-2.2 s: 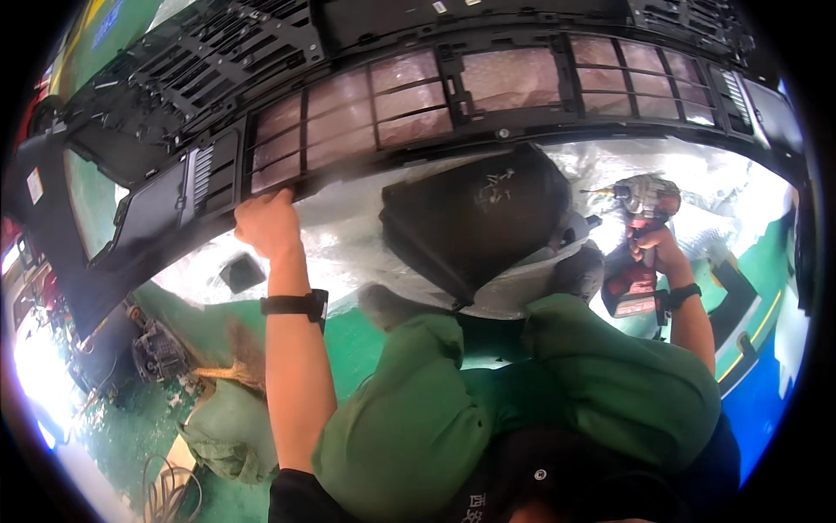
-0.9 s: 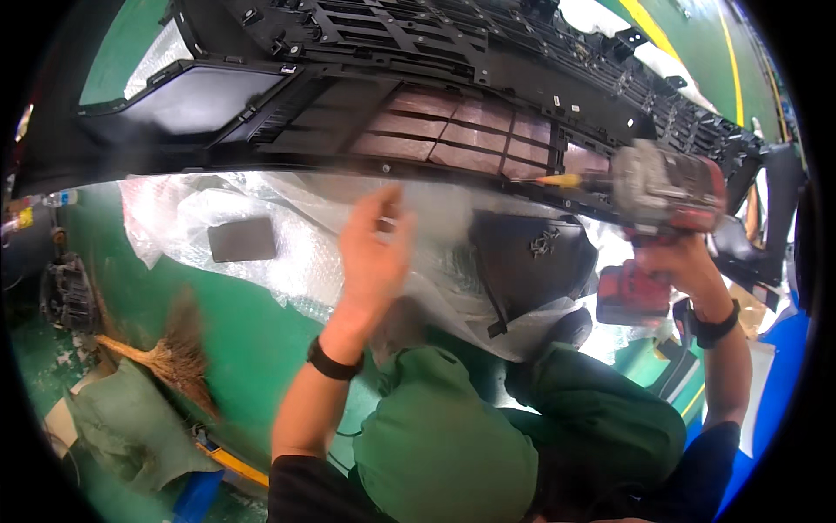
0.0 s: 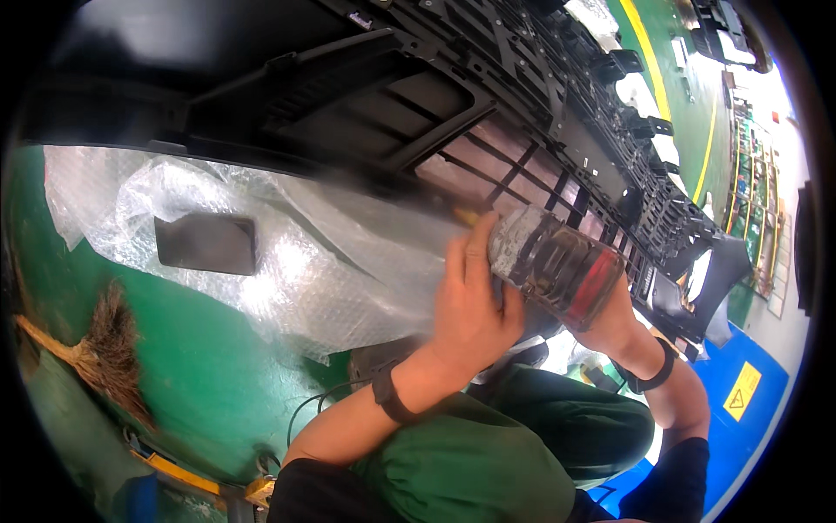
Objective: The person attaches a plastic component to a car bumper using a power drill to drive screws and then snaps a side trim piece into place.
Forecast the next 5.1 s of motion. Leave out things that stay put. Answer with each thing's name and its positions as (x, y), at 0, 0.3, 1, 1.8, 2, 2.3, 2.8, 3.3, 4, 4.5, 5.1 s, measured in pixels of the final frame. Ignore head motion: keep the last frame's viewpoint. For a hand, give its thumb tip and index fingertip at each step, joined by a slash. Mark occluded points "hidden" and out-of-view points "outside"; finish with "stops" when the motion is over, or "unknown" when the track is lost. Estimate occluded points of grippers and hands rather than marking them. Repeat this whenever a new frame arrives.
red cordless power drill: (555, 268) (548, 267) (547, 270) (555, 265) (555, 265) (550, 263) (558, 267) (582, 278) (588, 265) (586, 269) (575, 246)
left hand: (501, 283)/(489, 211) (492, 289)/(482, 211) (495, 284)/(483, 209) (497, 290)/(485, 209) (495, 290)/(486, 210) (496, 283)/(480, 207) (550, 315)/(492, 214) (592, 274)/(578, 216) (592, 260)/(569, 205) (589, 261)/(565, 207) (587, 247)/(564, 196)
right hand: (549, 305)/(545, 274) (544, 306)/(532, 279) (545, 307)/(541, 261) (544, 309)/(545, 273) (541, 305)/(548, 276) (543, 305)/(546, 265) (553, 284)/(550, 233) (555, 303)/(561, 260) (557, 292)/(565, 262) (556, 283)/(562, 251) (549, 273)/(549, 239)

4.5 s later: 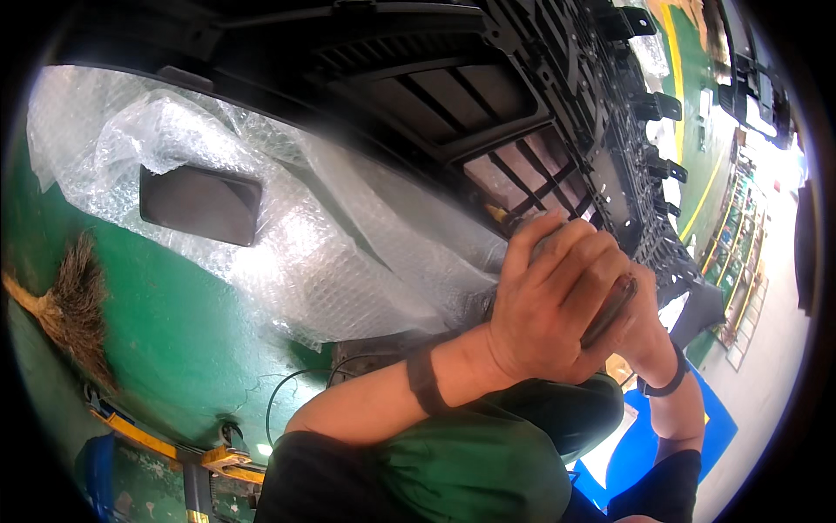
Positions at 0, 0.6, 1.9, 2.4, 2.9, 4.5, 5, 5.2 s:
red cordless power drill: (610, 307) (602, 282) (636, 340) (561, 378) (555, 358) stops
left hand: (624, 307)/(620, 255) (624, 293)/(621, 244) (580, 318)/(584, 304) (492, 295)/(501, 290) (500, 305)/(502, 298) (595, 304)/(594, 303) stops
right hand: (571, 309)/(582, 279) (564, 296)/(571, 264) (608, 362)/(609, 331) (540, 382)/(537, 372) (528, 361)/(526, 354) stops

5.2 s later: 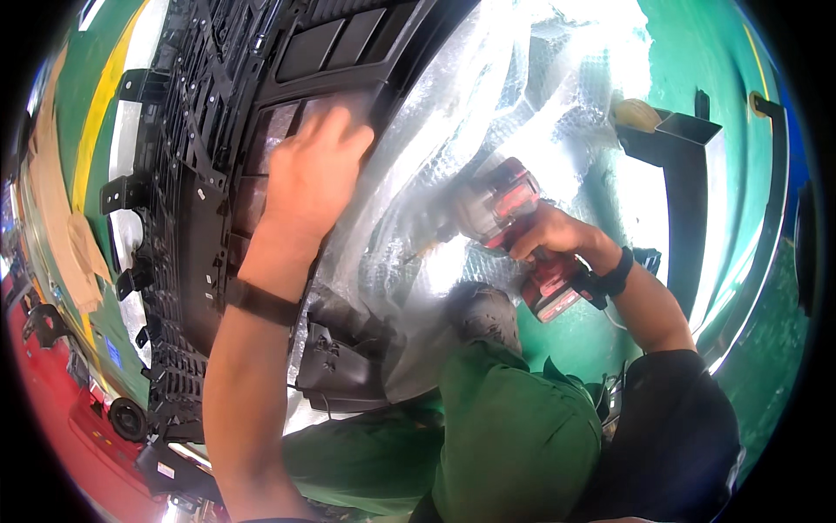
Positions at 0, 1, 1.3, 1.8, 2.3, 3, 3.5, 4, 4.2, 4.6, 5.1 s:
red cordless power drill: (509, 220) (511, 218) (509, 218) (509, 217) (510, 217) (505, 245) stops
left hand: (347, 151)/(359, 140) (351, 148)/(360, 138) (350, 144)/(359, 135) (354, 143)/(359, 137) (350, 145)/(359, 136) (354, 146)/(357, 133) (291, 129)/(281, 126) (312, 128)/(296, 128) (310, 126)/(294, 128) (295, 124)/(283, 125) (318, 214)/(317, 205)
right hand: (517, 257)/(506, 242) (518, 255)/(502, 241) (517, 255)/(504, 244) (518, 254)/(503, 238) (518, 257)/(503, 241) (389, 83)/(396, 72) (367, 74)/(379, 61) (371, 80)/(376, 68) (369, 82)/(375, 71) (361, 99)/(363, 78) (371, 98)/(372, 75)

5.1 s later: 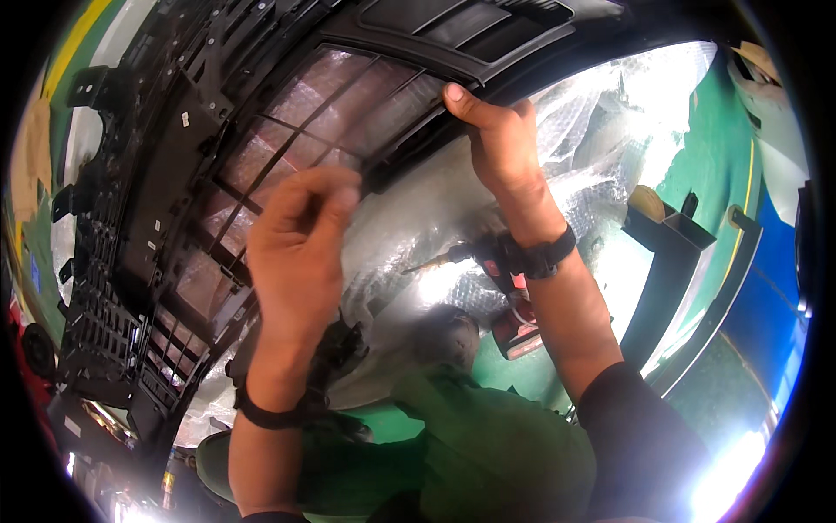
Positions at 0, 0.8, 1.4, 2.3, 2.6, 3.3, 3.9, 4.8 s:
left hand: (347, 193)/(349, 182) (403, 136)/(404, 122) (394, 133)/(396, 107) (218, 181)/(204, 150) (177, 217)/(173, 185) (172, 222)/(169, 189) (198, 221)/(192, 184) (196, 234)/(190, 192)
right hand: (450, 89)/(452, 66) (447, 98)/(471, 87) (434, 141)/(433, 128) (458, 104)/(475, 101) (474, 118)/(475, 99) (458, 103)/(475, 103) (444, 110)/(461, 102) (440, 109)/(455, 106)

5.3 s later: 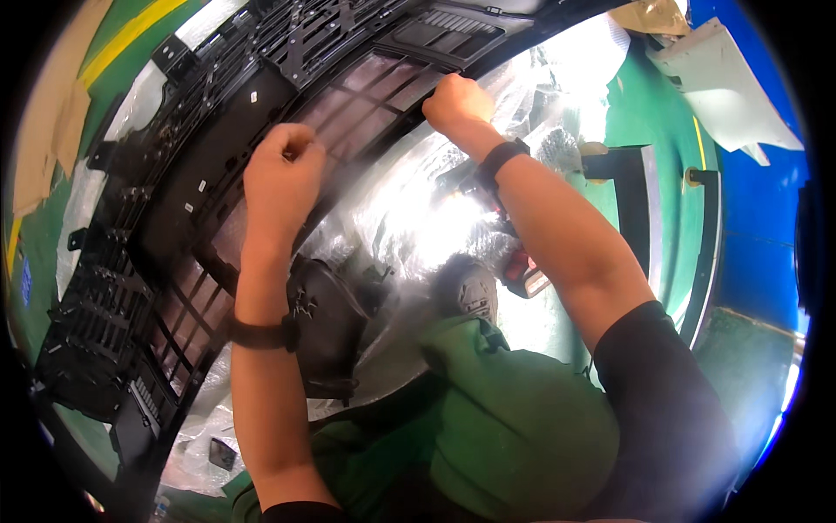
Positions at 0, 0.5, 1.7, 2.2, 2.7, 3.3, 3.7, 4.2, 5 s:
red cordless power drill: (513, 248) (513, 248) (506, 202) (513, 201) (553, 121) (519, 99) (511, 96) (508, 111) (503, 79)
left hand: (314, 146)/(311, 136) (392, 112)/(407, 94) (412, 109)/(417, 107) (411, 111)/(420, 105) (412, 168)/(409, 143) (414, 212)/(412, 177) (415, 217)/(413, 179) (414, 216)/(411, 179) (356, 147)/(393, 158)
right hand: (441, 101)/(445, 102) (516, 161)/(518, 158) (511, 217)/(503, 214) (510, 231)/(498, 226) (547, 157)/(539, 139) (528, 134)/(524, 112) (523, 130)/(521, 108) (524, 131)/(529, 111) (522, 118)/(514, 107)

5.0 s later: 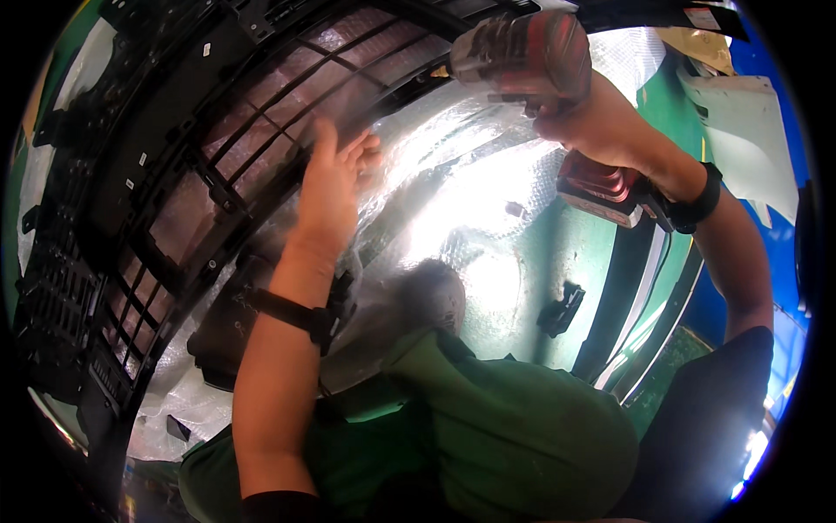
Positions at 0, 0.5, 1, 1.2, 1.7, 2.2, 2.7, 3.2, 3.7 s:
red cordless power drill: (536, 72) (523, 63) (526, 69) (520, 73) (521, 62) (520, 43) (515, 55) (540, 65) (560, 189)
left hand: (324, 120)/(372, 133) (335, 119)/(375, 134) (339, 115)/(381, 132) (337, 117)/(379, 133) (338, 116)/(379, 132) (341, 119)/(385, 136) (343, 117)/(389, 135) (342, 117)/(386, 132) (404, 185)/(400, 177)
right hand: (544, 123)/(536, 105) (545, 103)/(534, 85) (547, 103)/(529, 84) (544, 104)/(527, 83) (549, 99)/(527, 65) (556, 84)/(526, 52) (543, 89)/(515, 59) (548, 109)/(530, 72) (554, 225)/(539, 206)

